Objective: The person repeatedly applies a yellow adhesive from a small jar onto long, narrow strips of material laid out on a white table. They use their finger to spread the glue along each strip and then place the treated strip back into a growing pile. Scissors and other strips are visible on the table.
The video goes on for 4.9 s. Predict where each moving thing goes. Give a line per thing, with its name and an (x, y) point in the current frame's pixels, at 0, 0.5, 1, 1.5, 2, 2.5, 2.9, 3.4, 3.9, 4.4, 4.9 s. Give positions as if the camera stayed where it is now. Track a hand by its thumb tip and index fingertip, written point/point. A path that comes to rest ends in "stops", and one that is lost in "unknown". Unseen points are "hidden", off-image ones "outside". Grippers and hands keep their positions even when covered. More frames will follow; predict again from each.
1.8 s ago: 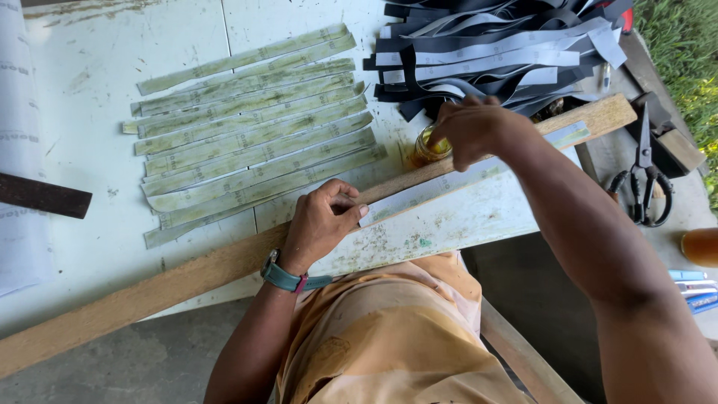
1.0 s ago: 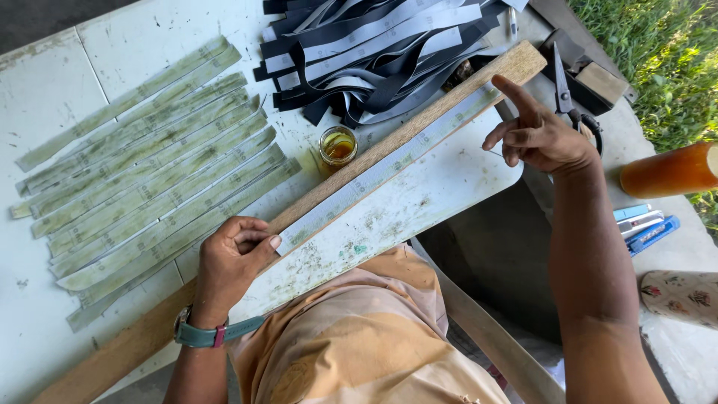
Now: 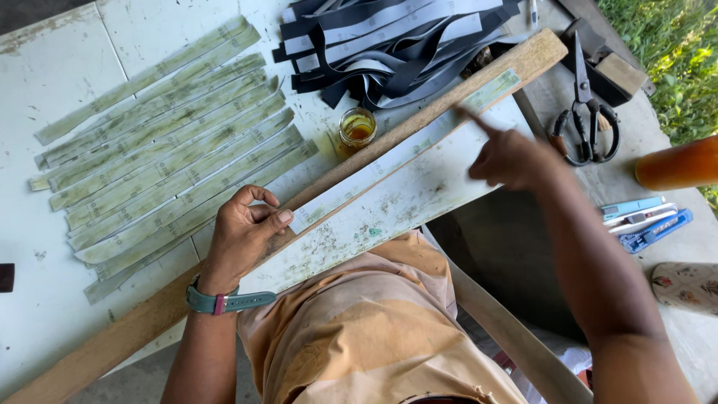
left hand: (288, 214)/(277, 202) (296, 214)/(283, 197) (283, 219)/(273, 201) (292, 219)/(277, 203) (286, 215)/(273, 199) (287, 219)/(276, 204) (290, 212)/(278, 196) (287, 207)/(275, 189) stops
right hand: (462, 179)/(450, 108) (451, 180)/(431, 119) (486, 159)/(486, 89) (451, 173)/(431, 119) (466, 160)/(445, 124) (495, 145)/(485, 105) (416, 145)/(370, 113) (402, 134)/(359, 121) (481, 191)/(441, 122) (424, 178)/(379, 134) (472, 178)/(439, 119)

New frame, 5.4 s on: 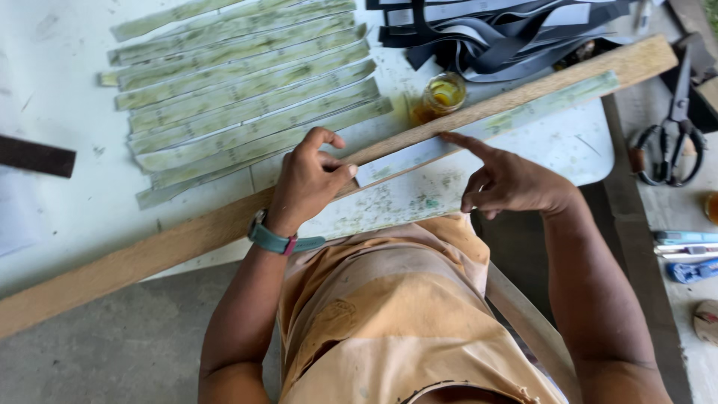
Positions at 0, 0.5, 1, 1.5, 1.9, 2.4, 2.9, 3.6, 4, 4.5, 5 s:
long pale grey-green strip: (486, 127) (485, 123) (483, 124) (460, 136) (463, 134) (488, 125) (486, 119) (480, 124) (482, 122) (488, 122) (489, 116)
left hand: (353, 167)/(339, 144) (356, 167)/(342, 143) (356, 170)/(346, 144) (359, 172)/(348, 149) (356, 167)/(347, 148) (345, 155)/(336, 141) (344, 151)/(335, 137) (346, 160)/(339, 151) (356, 172)/(350, 167) (356, 170)/(350, 148) (352, 173)/(351, 167)
right hand: (471, 203)/(450, 132) (418, 223)/(387, 161) (458, 196)/(442, 141) (463, 117)/(457, 94) (456, 111)/(452, 94) (508, 176)/(516, 111) (402, 230)/(384, 151) (419, 203)/(402, 155) (471, 175)/(465, 133) (477, 178)/(469, 117) (454, 157)/(451, 140)

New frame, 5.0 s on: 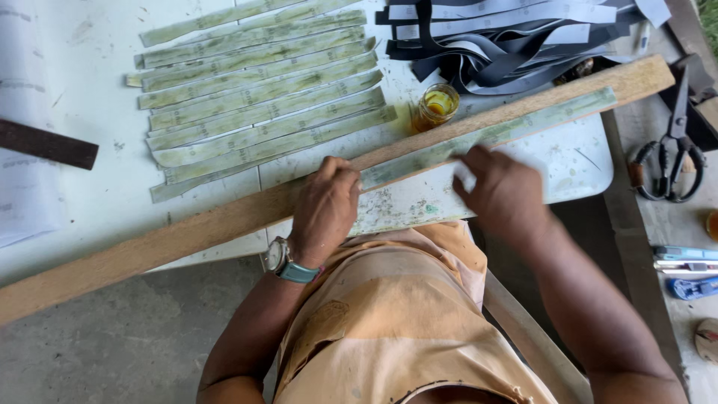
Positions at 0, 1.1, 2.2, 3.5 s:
left hand: (357, 184)/(356, 179) (353, 176)/(345, 155) (364, 186)/(354, 172) (364, 184)/(355, 173)
right hand: (455, 172)/(452, 156) (429, 224)/(429, 148) (525, 187)/(531, 136) (536, 202)/(545, 129)

